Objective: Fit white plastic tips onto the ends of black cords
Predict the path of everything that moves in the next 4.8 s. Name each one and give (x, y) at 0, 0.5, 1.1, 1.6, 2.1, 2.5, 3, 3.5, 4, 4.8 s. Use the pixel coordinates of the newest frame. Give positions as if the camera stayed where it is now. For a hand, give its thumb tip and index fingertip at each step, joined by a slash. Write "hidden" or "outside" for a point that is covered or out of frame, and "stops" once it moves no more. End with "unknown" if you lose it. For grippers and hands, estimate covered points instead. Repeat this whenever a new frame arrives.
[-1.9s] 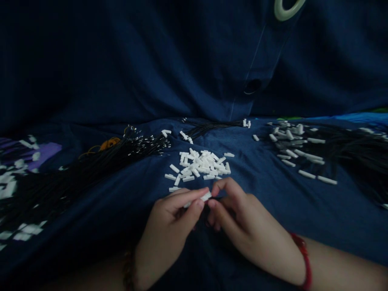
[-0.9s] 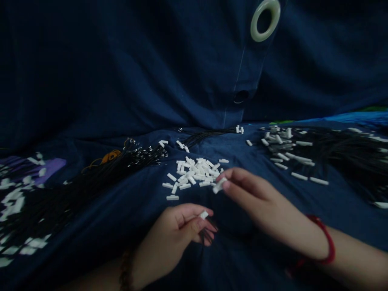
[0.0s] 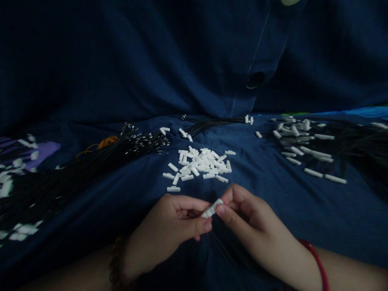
white plastic tip: (215, 206) (217, 204) (216, 206) (212, 202) (217, 197) (214, 203) (212, 200) (204, 190) stops
small bunch of black cords: (223, 242) (226, 242) (224, 243) (219, 241) (217, 239) (213, 243) (218, 242) (224, 235) (218, 229) (210, 230)
left hand: (215, 221)/(223, 214) (214, 214)/(217, 206) (215, 211)/(218, 213) (210, 206)/(215, 200) (208, 203)/(212, 198) (210, 204)/(212, 203) (208, 204)/(212, 211) (202, 194)/(203, 203) (204, 195)/(206, 202) (201, 193)/(204, 199)
right hand: (216, 204)/(219, 212) (220, 201)/(224, 214) (215, 205)/(220, 215) (217, 207)/(217, 219) (222, 197)/(226, 217) (217, 204)/(221, 222) (217, 210)/(220, 214) (226, 207)/(219, 190) (228, 268)/(217, 262) (218, 263)/(204, 257)

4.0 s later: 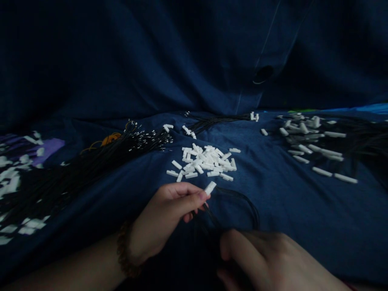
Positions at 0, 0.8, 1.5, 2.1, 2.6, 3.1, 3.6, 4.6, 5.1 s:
small bunch of black cords: (223, 228) (216, 228) (214, 255) (219, 255) (217, 258) (215, 240) (211, 263) (222, 259) (222, 257)
left hand: (209, 193)/(211, 200) (206, 191)/(209, 197) (205, 193)/(207, 196) (204, 189)/(207, 192) (205, 191)/(207, 195) (205, 191)/(207, 194) (205, 192)/(208, 198) (208, 196)/(211, 201) (208, 196)/(210, 202)
right hand: (234, 266)/(223, 260) (224, 262)/(209, 255) (217, 264)/(208, 238) (202, 286)/(191, 261) outside/(193, 280) (211, 250)/(214, 274) outside (193, 243)/(187, 253) (194, 242)/(186, 256)

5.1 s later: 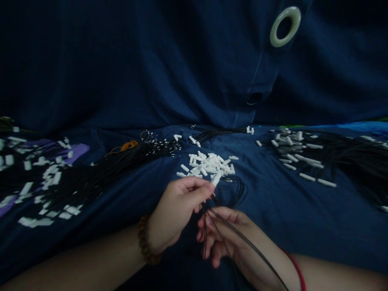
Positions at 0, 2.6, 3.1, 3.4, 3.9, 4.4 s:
white plastic tip: (216, 179) (221, 184) (221, 185) (221, 190) (215, 186) (217, 190)
small bunch of black cords: (224, 226) (246, 246) (250, 239) (251, 236) (232, 215) (228, 215)
left hand: (214, 186)/(214, 191) (219, 191)/(221, 197) (219, 192)/(220, 198) (221, 196)/(222, 202) (212, 190)/(216, 191) (213, 192)/(217, 199)

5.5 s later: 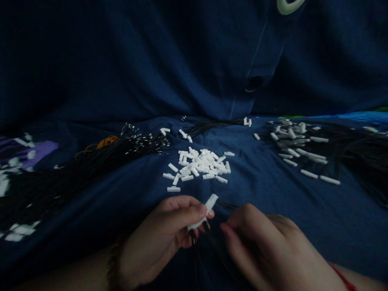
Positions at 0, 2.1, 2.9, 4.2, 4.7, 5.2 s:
white plastic tip: (211, 202) (206, 198) (210, 202) (212, 205) (206, 195) (204, 194)
small bunch of black cords: (218, 241) (236, 250) (220, 253) (218, 247) (219, 245) (222, 255)
left hand: (205, 207)/(211, 216) (206, 205)/(206, 213) (205, 207)/(208, 217) (210, 211)/(208, 225) (203, 201)/(204, 212) (203, 200)/(203, 211)

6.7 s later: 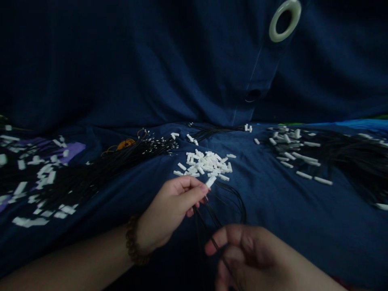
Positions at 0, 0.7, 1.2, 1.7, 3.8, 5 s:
white plastic tip: (210, 182) (211, 181) (212, 183) (212, 187) (212, 192) (217, 198)
small bunch of black cords: (221, 226) (220, 226) (233, 223) (225, 230) (230, 224) (221, 227)
left hand: (208, 186)/(207, 195) (208, 186)/(208, 195) (209, 190)/(209, 198) (211, 192)/(211, 201) (209, 197)/(212, 204) (212, 203)/(216, 209)
right hand: (210, 261)/(202, 256) (240, 244)/(230, 245) unknown

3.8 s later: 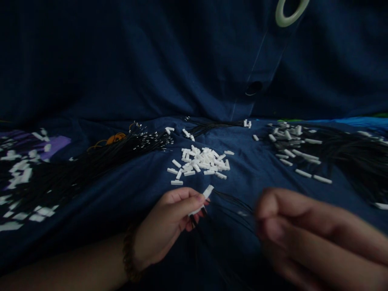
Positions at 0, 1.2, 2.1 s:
white plastic tip: (207, 192) (213, 199) (216, 203)
small bunch of black cords: (227, 230) (217, 234) (217, 235)
left hand: (205, 198)/(207, 207) (207, 205)/(212, 213) (213, 210)/(212, 225)
right hand: (249, 222)/(247, 240) (230, 232)/(235, 248) (232, 231)/(220, 238)

